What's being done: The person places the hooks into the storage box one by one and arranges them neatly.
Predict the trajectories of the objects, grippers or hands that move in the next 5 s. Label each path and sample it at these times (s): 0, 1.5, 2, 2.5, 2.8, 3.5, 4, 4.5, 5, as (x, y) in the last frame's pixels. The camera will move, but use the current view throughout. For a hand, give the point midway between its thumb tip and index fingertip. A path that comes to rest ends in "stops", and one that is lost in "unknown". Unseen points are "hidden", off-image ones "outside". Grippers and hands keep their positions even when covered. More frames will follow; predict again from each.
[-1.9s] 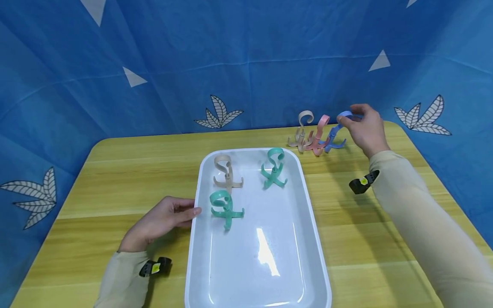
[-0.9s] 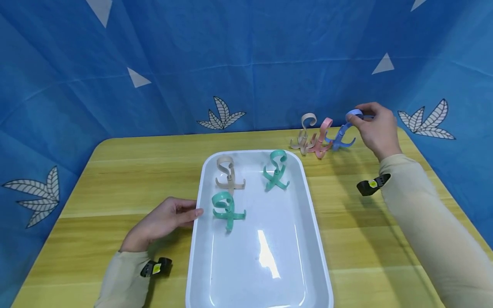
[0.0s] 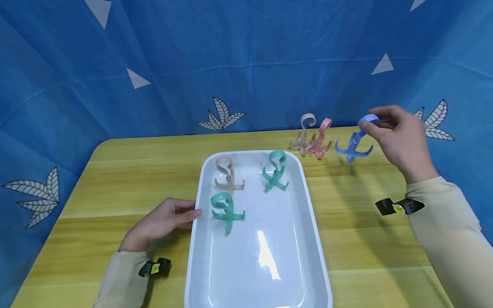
blue plastic hook: (354, 145) (339, 169) (329, 176) (306, 185) (293, 191) (275, 203) stops
right hand: (366, 117) (348, 148) (337, 158) (313, 167) (297, 174) (277, 190) (278, 186) (297, 170) (317, 151)

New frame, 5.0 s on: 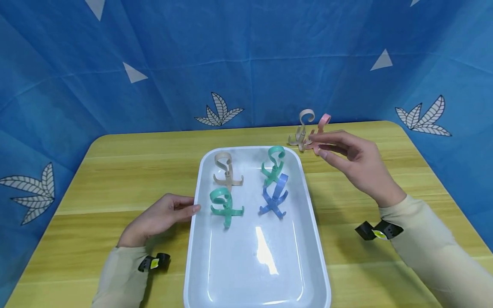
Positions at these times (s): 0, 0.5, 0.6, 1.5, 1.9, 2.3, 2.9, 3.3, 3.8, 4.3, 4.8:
pink plastic hook: (320, 129) (320, 129) (320, 129) (320, 129) (320, 129) (317, 137) (318, 137) (323, 136) (332, 142) (333, 152) (331, 156)
right hand: (317, 147) (330, 131) (330, 129) (328, 113) (324, 117) (323, 120) (327, 119) (332, 117) (339, 120) (340, 130) (340, 134)

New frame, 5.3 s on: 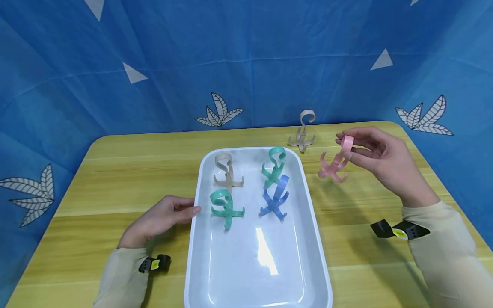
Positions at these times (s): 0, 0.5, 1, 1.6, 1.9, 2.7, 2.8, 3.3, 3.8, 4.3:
pink plastic hook: (334, 164) (336, 174) (334, 179) (333, 194) (326, 205) (300, 223) (296, 226) (276, 235) (263, 245) (245, 254)
right hand: (344, 145) (346, 154) (348, 158) (344, 174) (334, 185) (303, 206) (298, 209) (274, 222) (260, 234) (240, 246)

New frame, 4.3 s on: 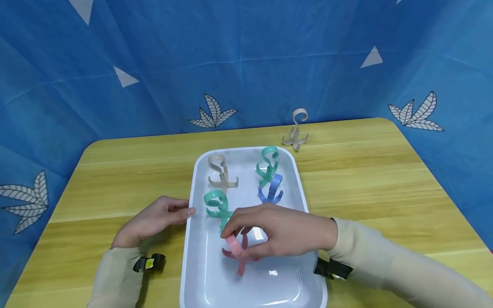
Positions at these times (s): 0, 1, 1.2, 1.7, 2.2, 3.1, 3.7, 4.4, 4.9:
pink plastic hook: (240, 254) (222, 244) stops
beige plastic hook: (295, 132) (295, 132) (295, 132) (295, 132) (295, 132) (295, 132) (295, 134) (303, 138) (313, 149)
right hand: (232, 247) (216, 241) (217, 241) (229, 225) (265, 174) (307, 108) (303, 113) (313, 115) (321, 125)

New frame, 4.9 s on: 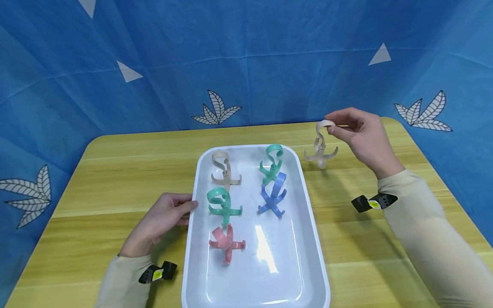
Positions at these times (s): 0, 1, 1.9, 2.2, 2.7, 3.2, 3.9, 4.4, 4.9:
beige plastic hook: (320, 147) (333, 163) (337, 176) (335, 181) (339, 193) (336, 201) (313, 216) (303, 216) (275, 220)
right hand: (328, 124) (343, 141) (350, 156) (350, 162) (356, 173) (355, 186) (332, 202) (319, 202) (291, 207)

